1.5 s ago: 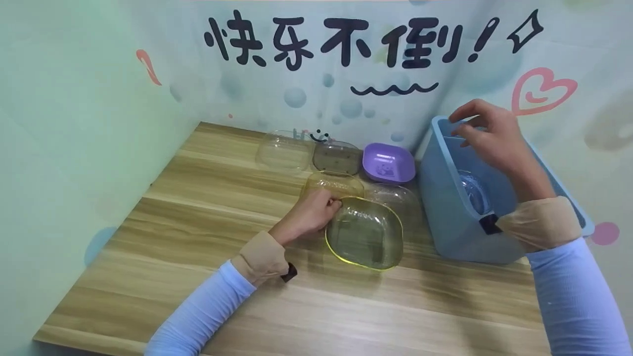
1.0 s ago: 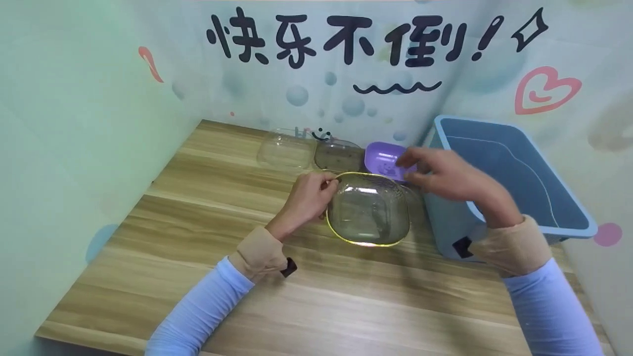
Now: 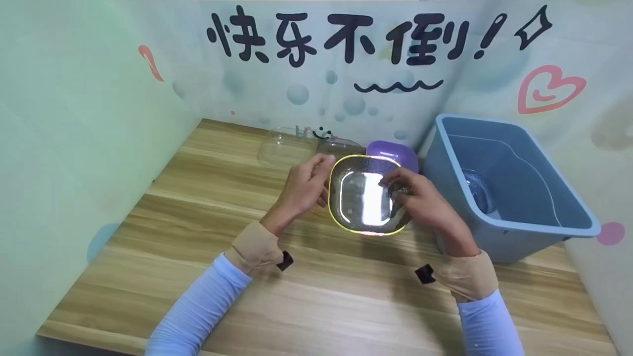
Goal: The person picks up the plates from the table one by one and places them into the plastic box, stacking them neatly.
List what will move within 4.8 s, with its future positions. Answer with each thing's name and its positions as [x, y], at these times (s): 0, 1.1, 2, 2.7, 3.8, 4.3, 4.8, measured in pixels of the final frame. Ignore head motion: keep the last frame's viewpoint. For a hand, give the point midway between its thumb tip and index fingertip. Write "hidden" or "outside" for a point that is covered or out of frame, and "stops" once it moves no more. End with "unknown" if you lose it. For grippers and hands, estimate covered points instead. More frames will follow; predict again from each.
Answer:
dark green gold-rimmed plate: [369, 195] [387, 179] [458, 121] [504, 136] [483, 189] stops
amber gold-rimmed plate: [334, 194] [334, 194] [334, 194] [334, 198] [344, 193] [351, 187] [359, 183]
left hand: [335, 157] [305, 182] [304, 186] [306, 187] [314, 178] [321, 174] [328, 169]
right hand: [388, 183] [408, 168] [476, 112] [520, 130] [492, 173] [489, 176] [510, 143]

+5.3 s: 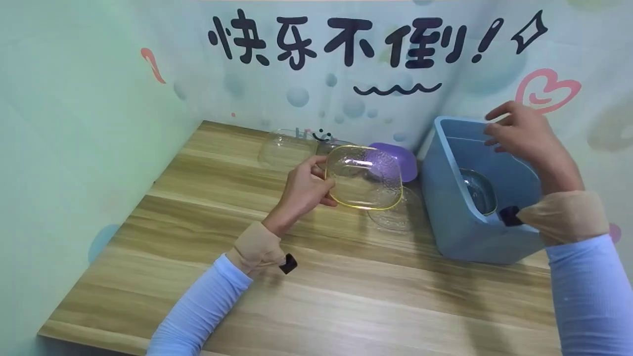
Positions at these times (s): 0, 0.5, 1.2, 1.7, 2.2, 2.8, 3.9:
amber gold-rimmed plate: [364, 178] [367, 176] [368, 182] [369, 177] [380, 169] [417, 152] [491, 129]
clear gold-rimmed plate: [287, 149] [287, 149] [287, 149] [287, 149] [287, 149] [287, 149] [285, 170]
left hand: [330, 163] [334, 163] [334, 170] [331, 159] [291, 147] [284, 158] [266, 165]
right hand: [480, 114] [408, 160] [389, 182] [393, 177] [407, 170] [444, 152] [509, 134]

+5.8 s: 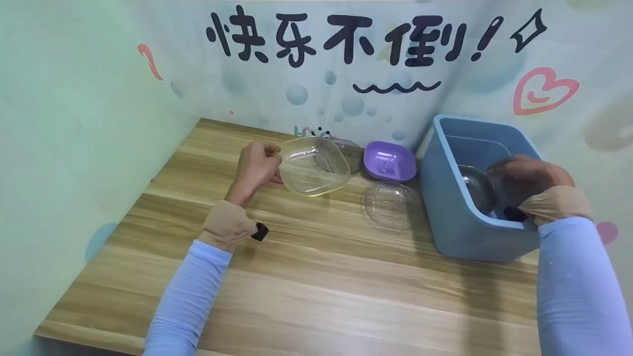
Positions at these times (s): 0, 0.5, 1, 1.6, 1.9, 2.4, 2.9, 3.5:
clear gold-rimmed plate: [314, 166] [329, 169] [341, 174] [350, 180] [355, 182] [363, 183] [386, 170] [439, 149]
left hand: [278, 146] [296, 141] [308, 139] [319, 142] [323, 145] [328, 145] [344, 171] [374, 223]

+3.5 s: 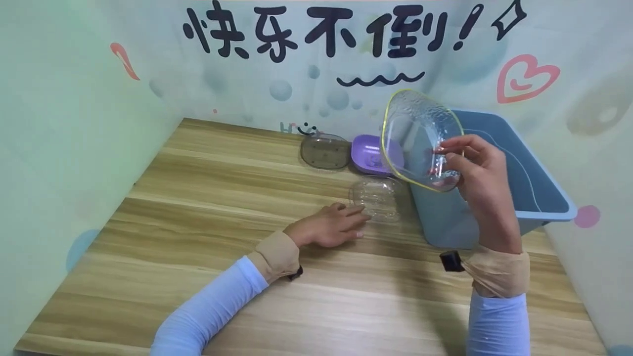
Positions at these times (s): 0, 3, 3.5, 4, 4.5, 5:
clear gold-rimmed plate: [422, 140] hidden [464, 178] stops
clear ribbed plate: [377, 200] [357, 188] [358, 178] [358, 170] [361, 166] [359, 165]
left hand: [363, 217] [328, 170] [328, 163] [327, 157] [329, 151] [326, 150]

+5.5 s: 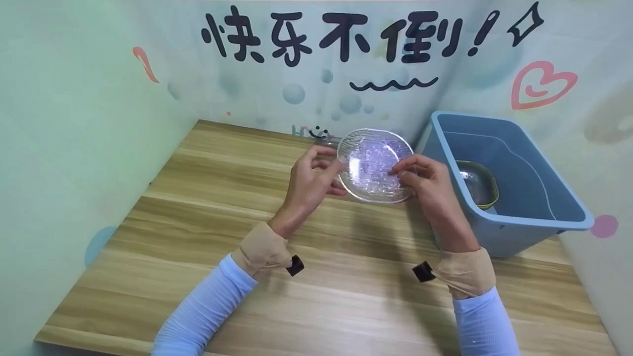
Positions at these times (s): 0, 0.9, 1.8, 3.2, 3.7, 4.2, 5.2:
clear ribbed plate: [376, 166] [440, 146] [501, 120] [480, 183] stops
smoky gray plate: [329, 145] [329, 145] [337, 157] [353, 152] [360, 155] [364, 154] [379, 154]
left hand: [340, 150] [316, 157] [312, 156] [325, 151] [328, 153] [330, 152] [345, 149]
right hand: [397, 164] [456, 148] [516, 114] [481, 158] [484, 159] unknown

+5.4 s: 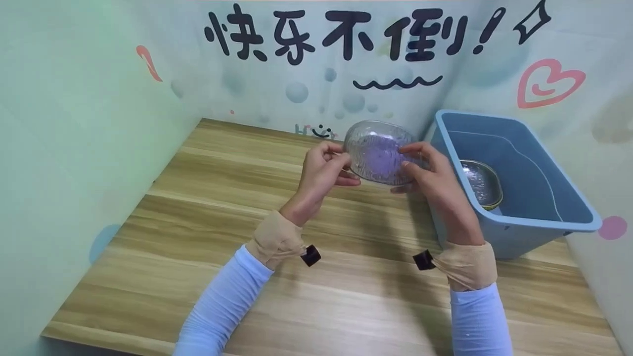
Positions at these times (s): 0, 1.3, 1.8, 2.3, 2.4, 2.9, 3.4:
smoky gray plate: [382, 153] [426, 138] [464, 136] [502, 144] [502, 148] [492, 152] [512, 146]
purple plate: [390, 159] [390, 159] [390, 159] [388, 162] [386, 162] [367, 161] [364, 160]
left hand: [349, 149] [359, 160] [367, 157] [360, 158] [358, 158] [343, 156] [337, 157]
right hand: [399, 151] [447, 139] [484, 139] [520, 144] [519, 146] [510, 151] [535, 146]

